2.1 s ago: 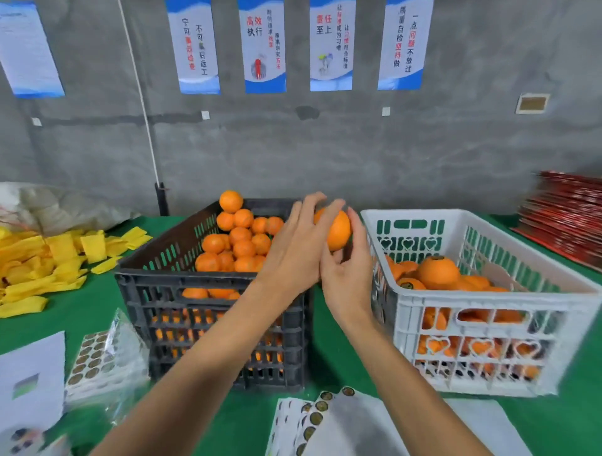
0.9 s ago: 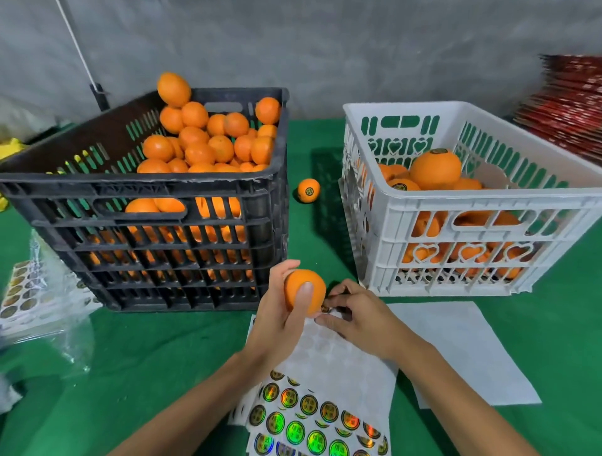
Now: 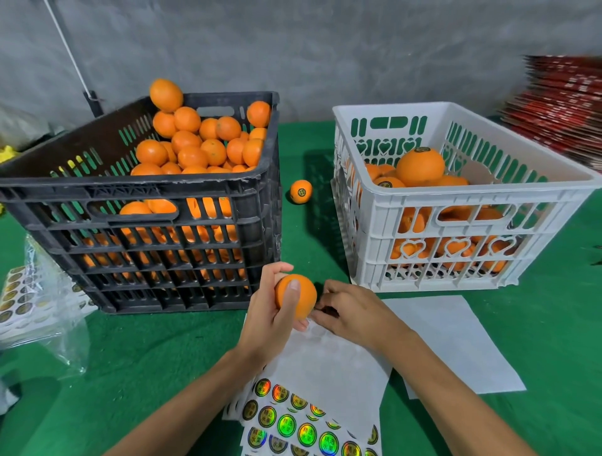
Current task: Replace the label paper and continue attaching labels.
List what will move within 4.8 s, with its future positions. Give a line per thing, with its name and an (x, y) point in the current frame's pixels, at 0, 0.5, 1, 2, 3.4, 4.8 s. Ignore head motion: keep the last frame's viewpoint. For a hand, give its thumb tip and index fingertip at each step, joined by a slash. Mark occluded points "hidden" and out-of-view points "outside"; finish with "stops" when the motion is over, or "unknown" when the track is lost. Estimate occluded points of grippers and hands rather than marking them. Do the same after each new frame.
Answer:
orange: (295, 295) (294, 295) (299, 295) (421, 113) hidden hidden
orange: hidden hidden hidden hidden (290, 98) (331, 291)
nearly empty label backing sheet: (331, 374) (329, 370) (321, 323) (321, 323) (321, 323) (341, 359)
left hand: (296, 281)/(290, 267) (294, 279)/(292, 268) (301, 278)/(301, 277) (245, 93)/(239, 95) (296, 131)/(291, 69) (347, 309)/(326, 265)
right hand: (309, 311)/(320, 309) (312, 310)/(313, 306) (314, 283)/(311, 280) (325, 109)/(342, 74) (293, 79)/(314, 69) (355, 327)/(348, 308)

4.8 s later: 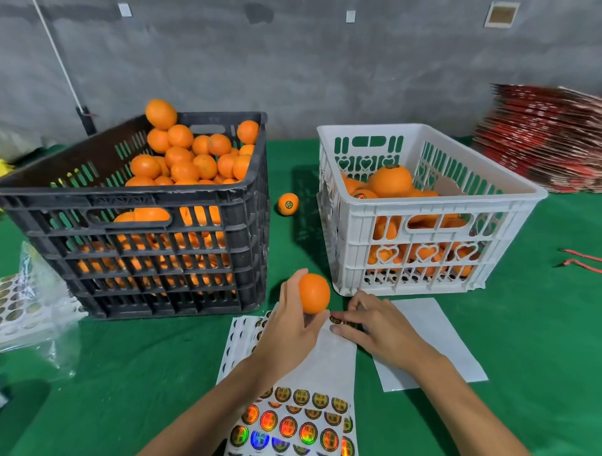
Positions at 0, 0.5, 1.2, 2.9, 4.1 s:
orange: (312, 293) (308, 292) (307, 291) (372, 172) (372, 172)
nearly empty label backing sheet: (322, 357) (321, 359) (289, 311) stops
left hand: (328, 310)/(308, 269) (325, 307)/(301, 267) (325, 305)/(298, 269) (274, 124)/(275, 100) (162, 183)/(171, 170)
right hand: (335, 327)/(329, 311) (333, 319)/(340, 322) (334, 316)/(332, 321) (292, 129)/(294, 95) (158, 150)/(194, 116)

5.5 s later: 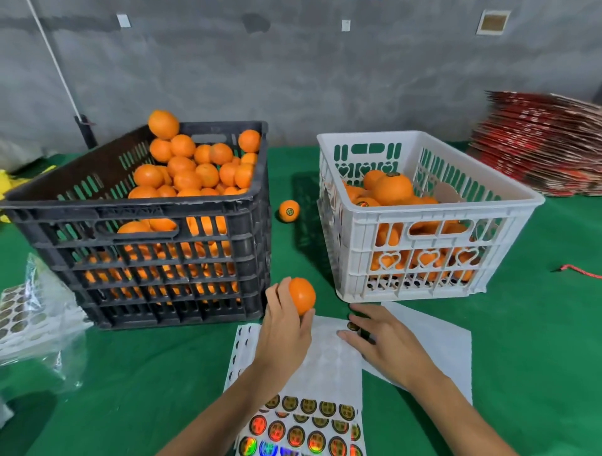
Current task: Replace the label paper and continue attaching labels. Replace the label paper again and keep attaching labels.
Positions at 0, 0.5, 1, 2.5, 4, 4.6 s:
nearly empty label backing sheet: (325, 362) (324, 364) (324, 365) (303, 365) (456, 357) (456, 357)
blank white backing sheet: (428, 348) (432, 378) stops
sheet of holographic stickers: (309, 406) (309, 406) (309, 406) (309, 406) (303, 384) (302, 381)
left hand: (312, 308)/(291, 279) (311, 310)/(291, 279) (316, 309)/(294, 276) (286, 323)/(291, 311) (305, 352)/(304, 338) (296, 342)/(303, 339)
right hand: (343, 332)/(349, 314) (350, 332)/(345, 321) (366, 306)/(361, 314) (293, 330)/(294, 312) (316, 374)/(306, 342) (309, 358)/(305, 339)

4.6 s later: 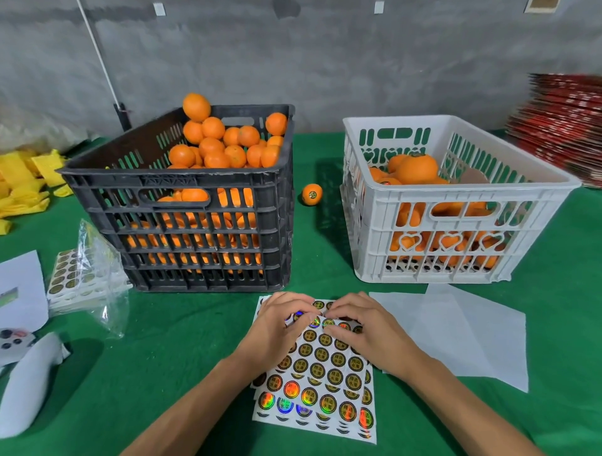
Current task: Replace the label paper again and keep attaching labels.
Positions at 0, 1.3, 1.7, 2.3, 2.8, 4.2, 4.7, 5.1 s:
sheet of holographic stickers: (318, 346) hidden hidden hidden hidden (319, 323) (315, 341) (310, 336)
right hand: (325, 328)/(322, 312) (252, 87)/(237, 107) (256, 89)/(237, 118) (288, 90)/(274, 87) (275, 112)/(295, 80) (308, 173)/(314, 154) (298, 341)/(301, 290) (298, 318)/(299, 295)

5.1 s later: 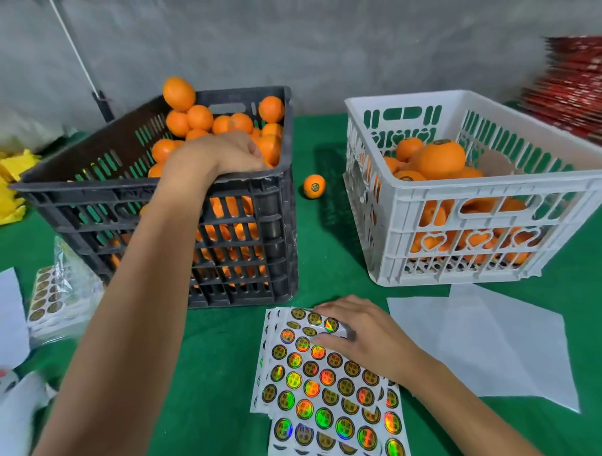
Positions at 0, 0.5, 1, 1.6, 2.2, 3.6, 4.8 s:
orange: hidden hidden hidden hidden (258, 114) (465, 158) (465, 158)
left hand: (268, 175)/(262, 173) (266, 170)/(264, 169) (268, 171)/(261, 172) (271, 170)/(264, 166) (273, 114)/(260, 71) (274, 158)/(281, 131) (270, 165)/(262, 152)
right hand: (313, 338)/(311, 308) (324, 324)/(321, 313) (321, 321)/(328, 312) (325, 304)/(326, 309) (259, 82)/(259, 83) (336, 115)/(339, 98) (301, 347)/(299, 299)

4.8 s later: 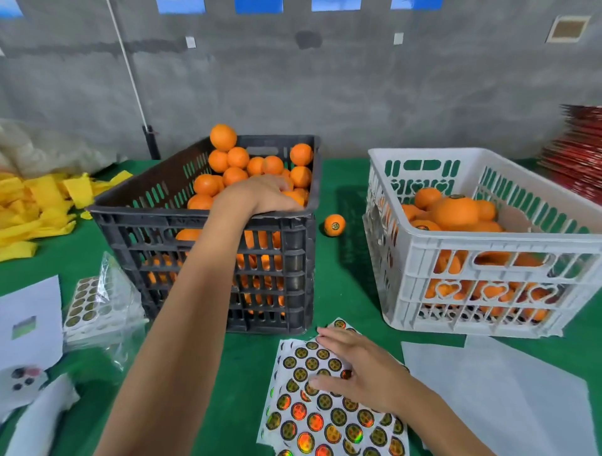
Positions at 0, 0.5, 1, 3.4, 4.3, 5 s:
left hand: (298, 205)/(291, 192) (296, 212)/(290, 210) (296, 212)/(294, 201) (217, 205)/(197, 178) (277, 180)/(263, 142) (331, 173)/(295, 154)
right hand: (312, 380)/(313, 332) (322, 352)/(316, 347) (335, 334)/(334, 349) (266, 182)/(271, 163) (281, 163)/(292, 143) (336, 363)/(336, 323)

